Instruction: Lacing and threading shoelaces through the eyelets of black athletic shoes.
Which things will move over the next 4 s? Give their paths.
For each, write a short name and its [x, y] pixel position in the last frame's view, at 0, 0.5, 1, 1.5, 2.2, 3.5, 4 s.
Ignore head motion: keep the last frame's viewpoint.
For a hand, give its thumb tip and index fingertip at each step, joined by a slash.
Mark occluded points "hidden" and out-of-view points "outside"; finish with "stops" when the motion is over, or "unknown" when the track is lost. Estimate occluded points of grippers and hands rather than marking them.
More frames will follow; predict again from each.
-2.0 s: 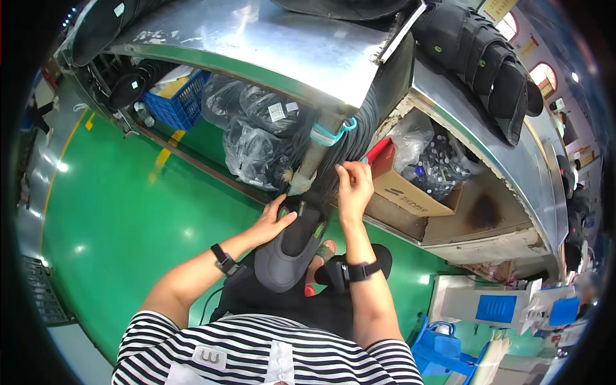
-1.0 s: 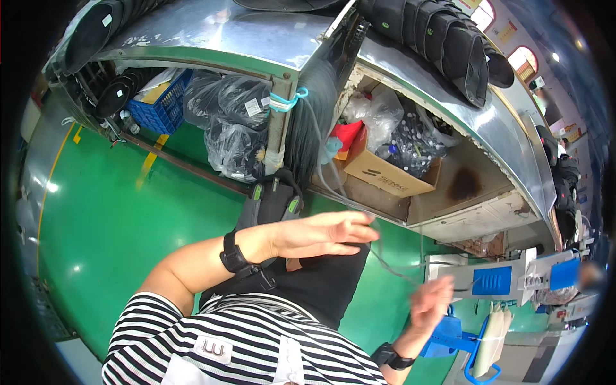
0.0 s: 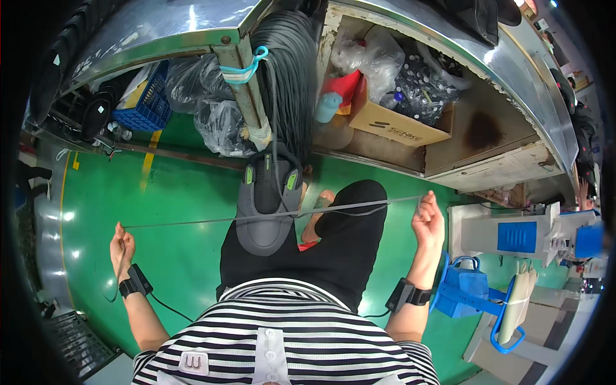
gray shoelace: [284, 215] [280, 275] [265, 264] [264, 257] [261, 256] [260, 258] [267, 258]
left hand: [117, 226]/[118, 219] [88, 270]/[91, 258] [175, 226]/[174, 224] [253, 209]/[249, 207] [250, 214]/[248, 210] [252, 211]/[253, 200] [254, 202]/[250, 197]
right hand: [435, 197]/[432, 191] [485, 228]/[483, 223] [245, 229]/[245, 225] [303, 213]/[296, 209] [287, 214]/[291, 213] [291, 215]/[288, 203] [284, 211]/[286, 203]

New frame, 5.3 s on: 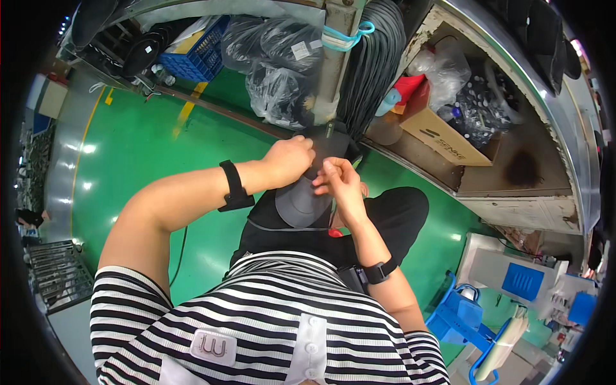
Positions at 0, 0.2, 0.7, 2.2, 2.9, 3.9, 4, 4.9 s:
black and gray shoe upper: [312, 178] [307, 180] [301, 182] [319, 140] [325, 168] [319, 184] stops
gray shoelace: [289, 230] [290, 230] [289, 231] hidden [343, 219] [302, 179] stops
left hand: [305, 164]/[301, 160] [297, 175]/[293, 171] [296, 167]/[292, 164] [278, 193]/[278, 191] [322, 216]/[329, 190] [145, 81]/[155, 75] [148, 78]/[158, 71] [168, 149]/[169, 145]
right hand: [327, 163]/[323, 166] [318, 170]/[315, 166] [313, 173]/[312, 165] [303, 152]/[297, 154] unknown

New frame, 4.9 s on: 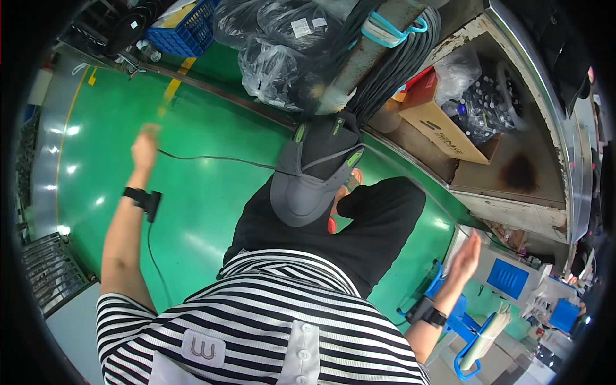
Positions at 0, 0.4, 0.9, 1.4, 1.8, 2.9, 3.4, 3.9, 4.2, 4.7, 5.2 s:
gray shoelace: [304, 172] [318, 174] [318, 176] [316, 174] [324, 171] [348, 163] [343, 177] [315, 171] [314, 173] stops
left hand: [153, 134]/[153, 129] [291, 166]/[286, 166] [302, 160]/[295, 160] [299, 159]/[298, 150] [301, 163]/[295, 154] [329, 173]/[335, 170] [312, 174]/[310, 173] [94, 113]/[99, 109] [284, 150]/[286, 148] [292, 155]/[286, 152] [303, 155]/[299, 148]
right hand: [478, 240]/[478, 232] [456, 270]/[457, 267] [346, 185]/[343, 185] [345, 184]/[348, 179] [334, 179]/[346, 175] [436, 161]/[432, 154] [433, 195]/[429, 187] [469, 234]/[475, 227] [350, 175]/[347, 175] [346, 178]/[347, 174] [346, 173]/[349, 178]

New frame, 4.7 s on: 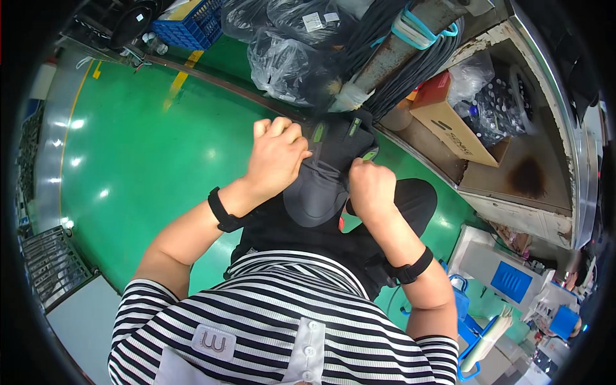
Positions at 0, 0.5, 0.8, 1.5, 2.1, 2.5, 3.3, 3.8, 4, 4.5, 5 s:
black and gray shoe upper: [328, 170] [328, 172] [328, 171] [330, 174] [333, 173] [333, 172] [333, 167] [334, 169] [339, 179] [343, 177] [345, 179]
gray shoelace: [327, 171] [330, 174] [329, 174] [337, 175] [356, 180] [355, 185] [313, 153] [330, 167] [339, 182] [346, 183] [348, 186]
left hand: [306, 153]/[300, 150] [317, 154]/[313, 146] [314, 154]/[320, 141] [331, 148]/[328, 147] [365, 161]/[359, 160] [358, 177]/[357, 174] [358, 193]/[358, 186] [356, 209]/[359, 202] [364, 248]/[362, 242] [360, 217]/[363, 204] [363, 217]/[364, 204]
right hand: [359, 178]/[361, 174] [360, 173]/[362, 177] [362, 179]/[361, 170] [364, 175]/[364, 176] [365, 179]/[367, 166] [362, 172]/[371, 168] [368, 184]/[369, 166] [378, 190]/[375, 174] [376, 191]/[378, 172] [383, 194]/[388, 186] [382, 199]/[387, 184]

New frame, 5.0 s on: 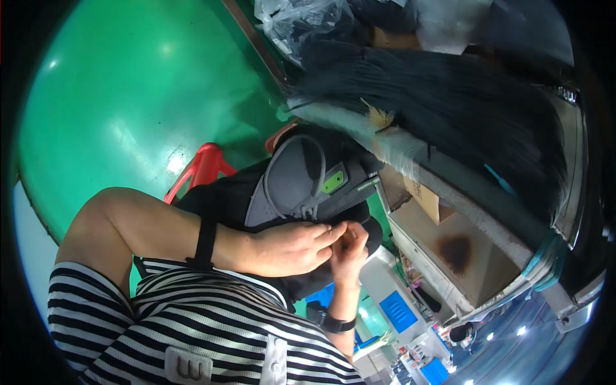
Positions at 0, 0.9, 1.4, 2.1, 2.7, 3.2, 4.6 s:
black and gray shoe upper: [304, 191] [304, 191] [307, 190] [310, 209] stops
gray shoelace: [307, 207] [305, 208] [305, 170] [308, 222] [307, 221] [309, 223] [315, 211]
left hand: [313, 259]/[320, 244] [312, 259]/[318, 247] [331, 239]/[326, 232] [328, 216]/[319, 214] [327, 217]/[319, 215] [327, 214]/[318, 215] [336, 187]/[343, 190]
right hand: [334, 232]/[348, 224] [334, 226]/[352, 218] [337, 234]/[347, 224] [326, 213]/[320, 213] [326, 210]/[318, 210] [323, 215]/[319, 215] [325, 213]/[336, 210]

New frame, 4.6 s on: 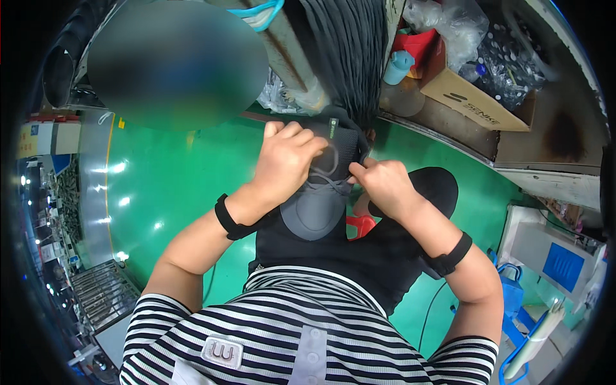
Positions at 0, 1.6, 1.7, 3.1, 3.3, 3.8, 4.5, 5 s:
gray shoelace: [326, 180] [327, 184] [328, 184] [320, 181] [325, 180] [341, 177] [326, 179] [330, 180]
left hand: [313, 150]/[318, 148] [314, 164]/[316, 154] [313, 164]/[316, 153] [307, 171]/[304, 159] [317, 163]/[310, 156] [306, 139]/[308, 143] [304, 184]/[308, 180] [283, 196]/[301, 180]
right hand: [352, 182]/[360, 174] [352, 191]/[348, 189] [354, 191]/[351, 188] [342, 159]/[341, 142] [340, 160]/[338, 149] [416, 137]/[400, 136] [340, 189]/[341, 174] [363, 199]/[367, 202]

